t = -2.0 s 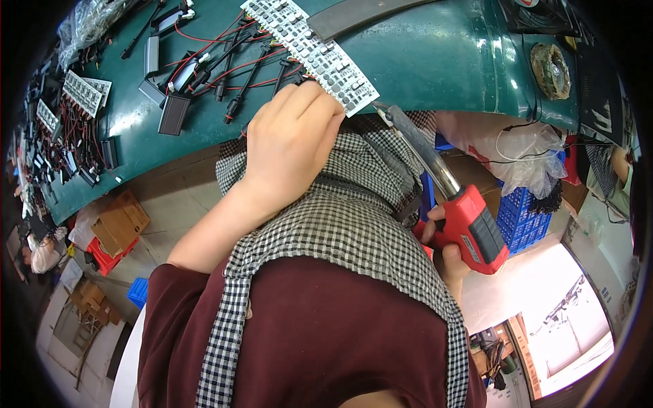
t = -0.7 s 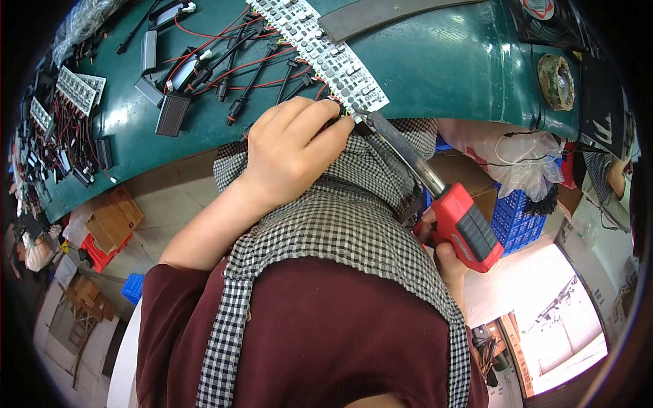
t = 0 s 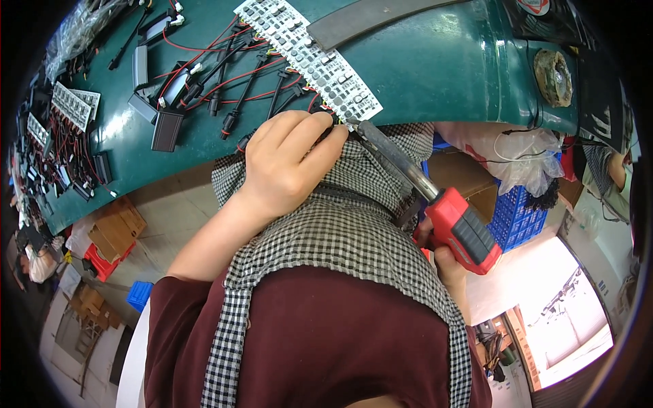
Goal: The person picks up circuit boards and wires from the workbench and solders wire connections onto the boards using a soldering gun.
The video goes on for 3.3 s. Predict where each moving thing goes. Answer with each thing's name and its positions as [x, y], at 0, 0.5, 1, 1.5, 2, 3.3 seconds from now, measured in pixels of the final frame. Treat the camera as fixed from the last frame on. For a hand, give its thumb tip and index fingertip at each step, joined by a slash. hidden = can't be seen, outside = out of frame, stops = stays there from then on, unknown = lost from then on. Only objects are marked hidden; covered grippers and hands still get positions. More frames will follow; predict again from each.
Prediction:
red soldering gun: [453, 218] [454, 216] [464, 222] [464, 219] [462, 217] [449, 201]
left hand: [329, 146]/[338, 129] [328, 141]/[338, 127] [327, 146]/[337, 128] [302, 125]/[303, 107] [302, 117]/[304, 101] unknown
right hand: [429, 255]/[433, 204] [430, 251]/[434, 206] [444, 259]/[439, 208] [443, 262]/[439, 206] [446, 259]/[435, 204] [430, 241]/[421, 193]

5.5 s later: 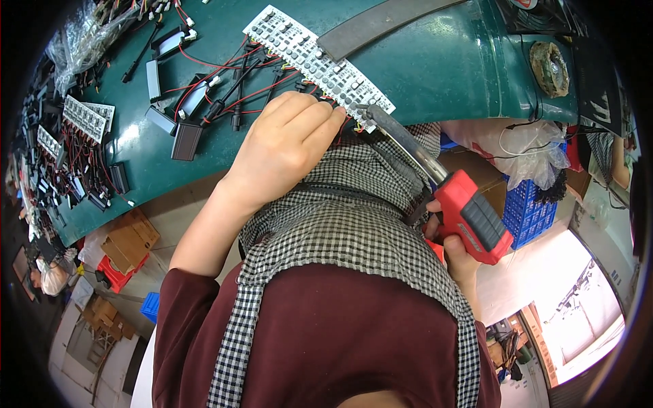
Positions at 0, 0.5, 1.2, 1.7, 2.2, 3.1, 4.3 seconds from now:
right hand: [439, 240]/[446, 184] [457, 241]/[444, 192] [461, 242]/[445, 195] [461, 243]/[443, 195] [461, 246]/[439, 201] [434, 243]/[434, 189] [448, 245]/[439, 196]

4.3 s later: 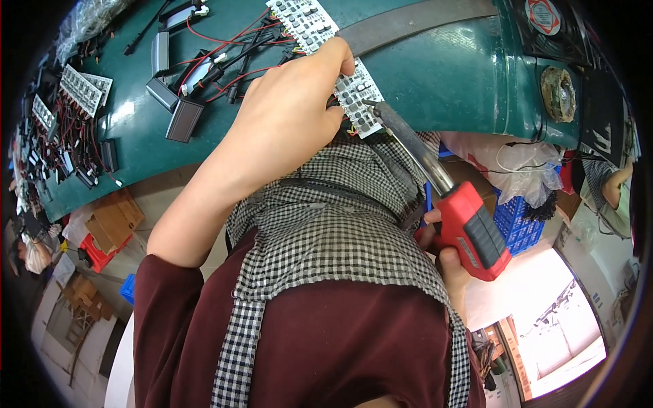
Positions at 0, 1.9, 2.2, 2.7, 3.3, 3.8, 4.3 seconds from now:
red soldering gun: [463, 216] [443, 192] [444, 191] [458, 192] [457, 103] [449, 97] [449, 94]
left hand: [331, 108]/[340, 71] [315, 100]/[324, 88] [315, 100]/[324, 89] [317, 100]/[322, 88] [312, 100]/[305, 85] [317, 93]/[305, 83] [315, 86]/[305, 86]
right hand: [441, 255]/[435, 205] [412, 230]/[422, 184] [409, 229]/[423, 181] [438, 232]/[436, 184] [475, 133]/[428, 95] [462, 124]/[423, 87] [461, 121]/[423, 84]

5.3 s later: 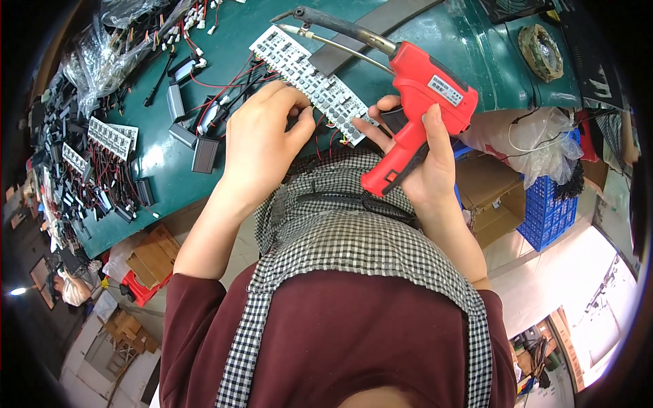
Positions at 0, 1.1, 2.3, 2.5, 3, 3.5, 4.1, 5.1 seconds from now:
red soldering gun: [421, 85] [424, 85] [482, 123] [482, 124] [483, 123] [480, 166] [451, 183] [446, 185]
left hand: [308, 113]/[299, 109] [312, 113]/[309, 106] [314, 115]/[309, 106] [307, 113]/[306, 105] [319, 113]/[312, 104] [317, 117]/[312, 110] stops
right hand: [439, 104]/[400, 83] [442, 105]/[400, 85] [500, 149]/[457, 117] [500, 151]/[457, 119] [501, 152]/[454, 119] [485, 208]/[444, 170] [437, 221]/[426, 196] [433, 226]/[420, 184]

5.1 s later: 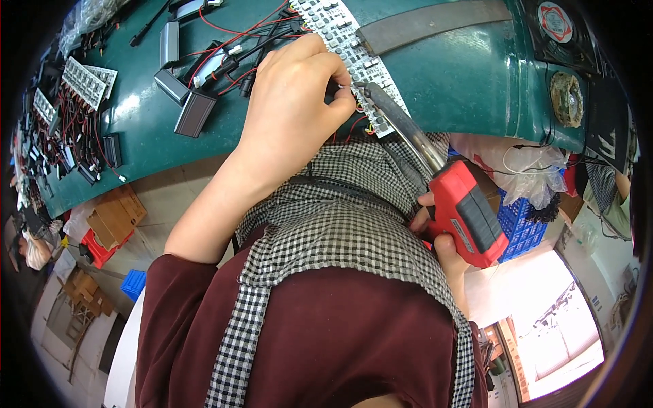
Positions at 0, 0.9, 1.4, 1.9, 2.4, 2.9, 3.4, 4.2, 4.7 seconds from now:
red soldering gun: [459, 199] [474, 207] [474, 204] [468, 201] [475, 197] [479, 199] [470, 201] [458, 200] [479, 206]
left hand: [342, 91]/[336, 87] [340, 90]/[331, 86] [329, 92]/[328, 83] [340, 97]/[338, 88] [330, 102]/[329, 85] [338, 92]/[340, 84] [349, 101]/[346, 96] [350, 98]/[344, 97] [346, 95]/[341, 94]
right hand: [444, 240]/[427, 189] [451, 251]/[439, 191] [462, 242]/[439, 192] [456, 241]/[430, 192] [458, 238]/[442, 185] [469, 238]/[445, 189] [461, 242]/[434, 197] [445, 237]/[430, 203] [461, 246]/[444, 192]

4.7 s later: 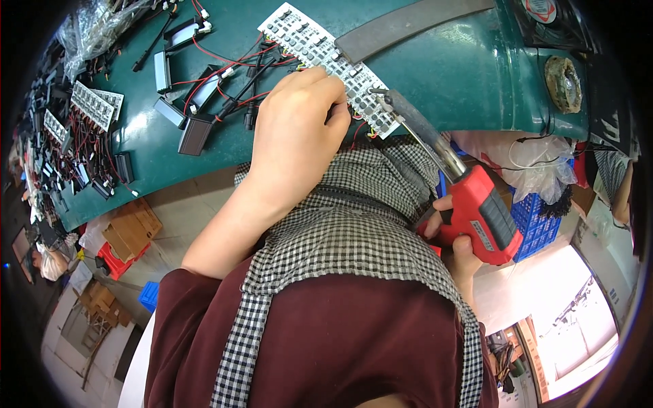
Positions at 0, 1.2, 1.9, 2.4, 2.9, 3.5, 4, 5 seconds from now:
red soldering gun: [477, 204] [456, 186] [450, 186] [450, 181] [455, 182] [467, 187] [468, 192] [450, 180]
left hand: [335, 105]/[331, 104] [325, 98]/[311, 86] [320, 95]/[312, 82] [317, 94]/[312, 81] [309, 96]/[309, 84] [317, 94]/[315, 82] [316, 91]/[310, 88] [319, 92]/[314, 92]
right hand: [460, 246]/[443, 192] [431, 231]/[426, 180] [428, 225]/[421, 179] [429, 222]/[421, 174] [430, 227]/[424, 175] [445, 233]/[432, 180] [448, 241]/[433, 185] [432, 219]/[421, 186]

